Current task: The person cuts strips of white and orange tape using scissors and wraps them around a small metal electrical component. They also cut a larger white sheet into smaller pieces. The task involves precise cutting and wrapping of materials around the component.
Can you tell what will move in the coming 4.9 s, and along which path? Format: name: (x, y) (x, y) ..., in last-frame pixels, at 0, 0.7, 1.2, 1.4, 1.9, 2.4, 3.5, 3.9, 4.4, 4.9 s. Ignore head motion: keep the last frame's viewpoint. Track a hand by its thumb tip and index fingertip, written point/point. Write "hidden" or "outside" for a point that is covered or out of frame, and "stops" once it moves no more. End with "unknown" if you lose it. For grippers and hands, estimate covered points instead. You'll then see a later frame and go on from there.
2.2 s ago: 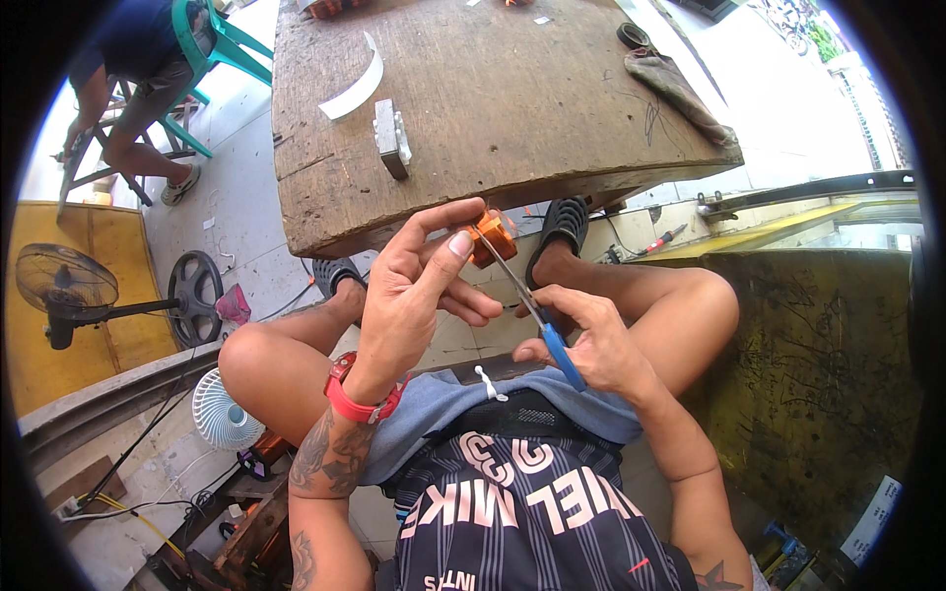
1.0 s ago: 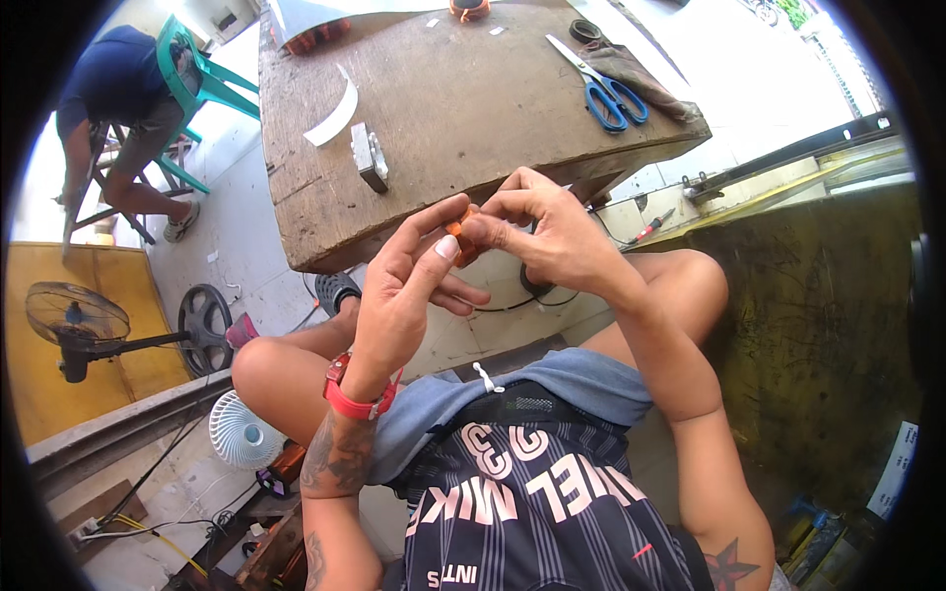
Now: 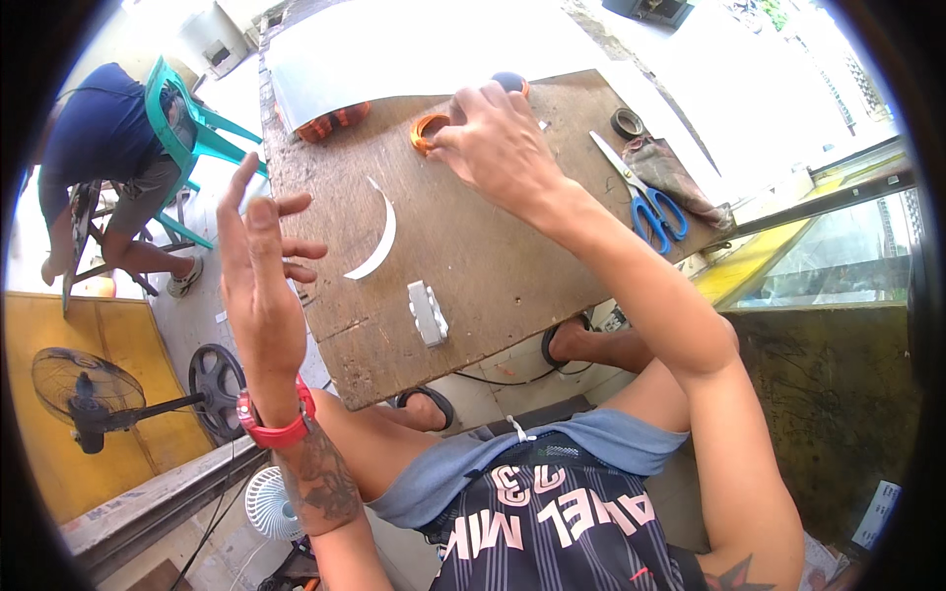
wide copper wire coil: hidden (492, 236) (468, 252) (471, 247) (455, 234) (476, 253) (480, 203) (461, 228) (467, 232) (455, 264)
left hand: (247, 196)/(256, 153) (456, 234)/(494, 185) (441, 239)/(457, 214) (445, 230)/(461, 205) (426, 217)/(444, 192) (449, 235)/(473, 209) (433, 238)/(434, 213) (450, 242)/(415, 207) (440, 236)/(430, 185) (432, 254)/(449, 218)
right hand: (439, 154)/(449, 139) (500, 220)/(484, 233) (481, 242)/(465, 250) (495, 236)/(485, 217) (529, 329)/(526, 313) (474, 282)/(478, 244) (479, 237)/(459, 225) (467, 274)/(461, 250) (468, 275)/(462, 252) (460, 301)/(452, 272)

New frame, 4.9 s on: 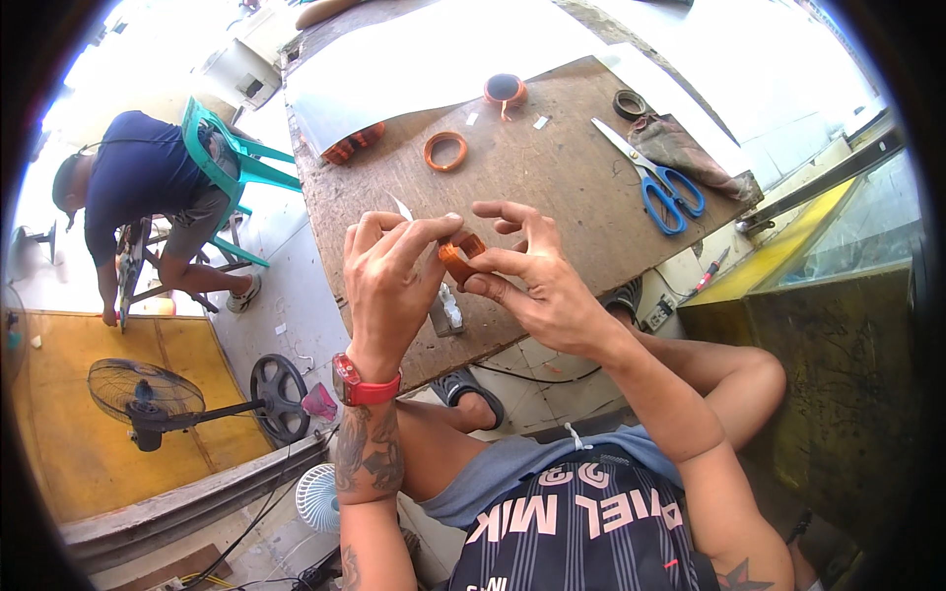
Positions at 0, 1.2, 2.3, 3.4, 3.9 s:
wide copper wire coil: (463, 260) (476, 261) (469, 232) (447, 247) (444, 249)
metal stator core with white insulation: (446, 310) (446, 310) (446, 310) (419, 321) (419, 324)
left hand: (442, 253)/(452, 219) (443, 247)/(450, 226) (454, 263)/(420, 219) (407, 344)/(402, 323) (404, 348)/(398, 328)
right hand: (468, 294)/(462, 268) (482, 296)/(472, 278) (478, 270)/(471, 241) (459, 265)/(438, 265) (457, 270)/(437, 271)

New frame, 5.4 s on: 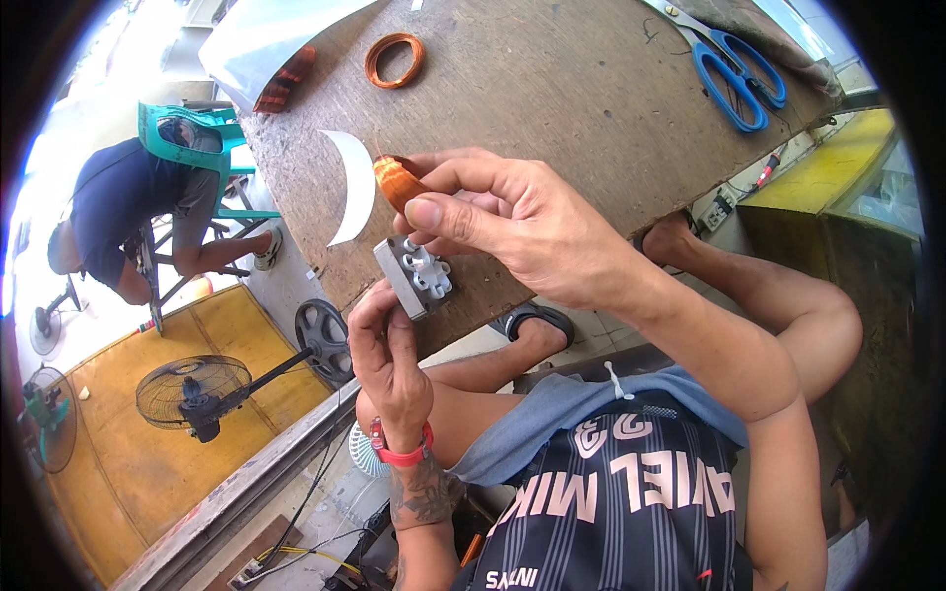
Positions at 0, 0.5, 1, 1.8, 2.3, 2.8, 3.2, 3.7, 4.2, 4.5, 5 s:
left hand: (395, 316)/(389, 290) (393, 298)/(378, 277) (398, 288)/(381, 271) (390, 296)/(383, 275) (390, 310)/(396, 291) (388, 310)/(396, 284) (385, 312)/(390, 272) (381, 296)/(386, 265) stops
right hand: (415, 215)/(393, 203) (412, 211)/(391, 196) (414, 215)/(393, 199) (411, 219)/(392, 200) (411, 220)/(391, 202) (409, 221)/(392, 211) (405, 221)/(392, 228) stops

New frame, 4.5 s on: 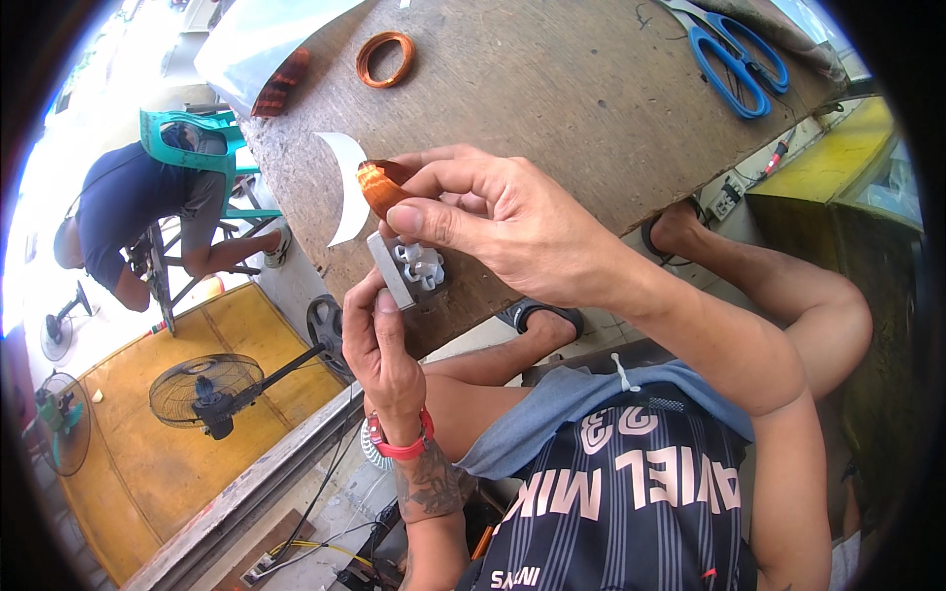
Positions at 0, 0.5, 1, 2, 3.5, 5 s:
wide copper wire coil: (384, 186) (383, 187) (383, 188) (388, 183) (394, 162) (385, 188)
right hand: (395, 224)/(392, 226) (396, 223)/(390, 225) (395, 227)/(390, 225) (405, 221)/(390, 220) (409, 190)/(388, 192) (397, 207)/(378, 202)

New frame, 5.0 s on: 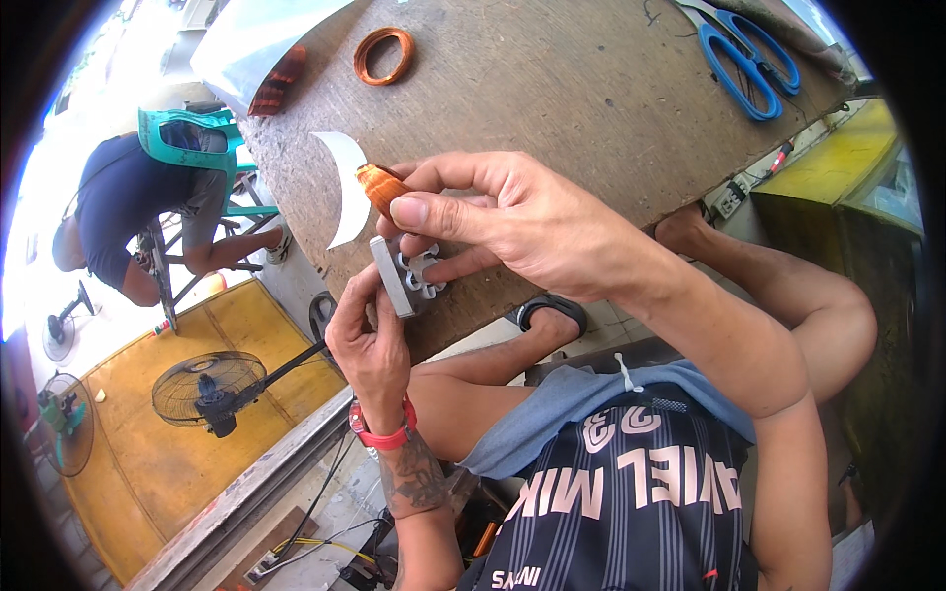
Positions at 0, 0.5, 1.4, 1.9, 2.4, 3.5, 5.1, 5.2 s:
wide copper wire coil: (384, 191) (381, 193) (401, 192) (461, 239) (451, 249) (443, 261) (425, 284) (425, 284)
metal stator core with white insulation: (405, 273) (405, 274) (407, 274) (410, 270) (411, 270) (411, 276) (408, 299) (408, 299)
left hand: (385, 283)/(386, 259) (390, 285)/(392, 266) (394, 286)/(393, 264) (394, 286)/(392, 262) (399, 288)/(396, 258) (400, 293)/(386, 267) (406, 319)/(409, 293) (406, 318)/(411, 293)
right hand: (396, 212)/(377, 205) (393, 216)/(375, 201) (417, 217)/(397, 221) (499, 275)/(490, 259) (504, 284)/(493, 261) (491, 287)/(469, 258) (466, 309)/(445, 277) (467, 305)/(445, 274)

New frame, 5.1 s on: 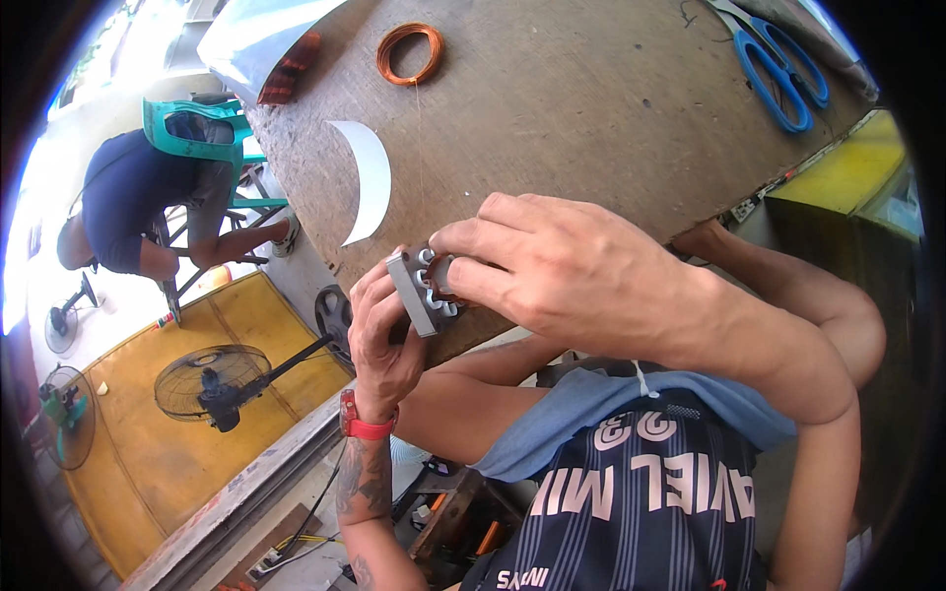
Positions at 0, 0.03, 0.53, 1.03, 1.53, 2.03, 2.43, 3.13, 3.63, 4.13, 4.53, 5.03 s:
wide copper wire coil: (445, 276) (445, 276) (446, 273) (445, 276) (451, 274) (456, 273) (460, 273) (475, 291) (464, 266) (454, 243) (451, 235) (446, 239)
metal stator core with white insulation: (423, 291) (423, 291) (423, 289) (424, 292) (423, 300) (433, 297) (430, 285) (435, 292) (413, 260) stops
left hand: (420, 311)/(425, 284) (420, 311)/(427, 285) (423, 301)/(424, 279) (416, 303)/(420, 280) (417, 299)/(418, 277) (444, 323)/(434, 306) (407, 306)/(385, 280) (449, 341)/(350, 264) (442, 258)/(388, 228) (427, 251)/(382, 230) stops
right hand: (488, 303)/(467, 269) (488, 299)/(467, 266) (495, 313)/(479, 267) (495, 285)/(467, 262) (493, 303)/(469, 277) (507, 315)/(483, 283) (473, 245)/(415, 213) (502, 318)/(461, 253) (436, 297)/(451, 217) (463, 279)/(464, 234) (455, 297)/(470, 226) (447, 284)/(461, 240)

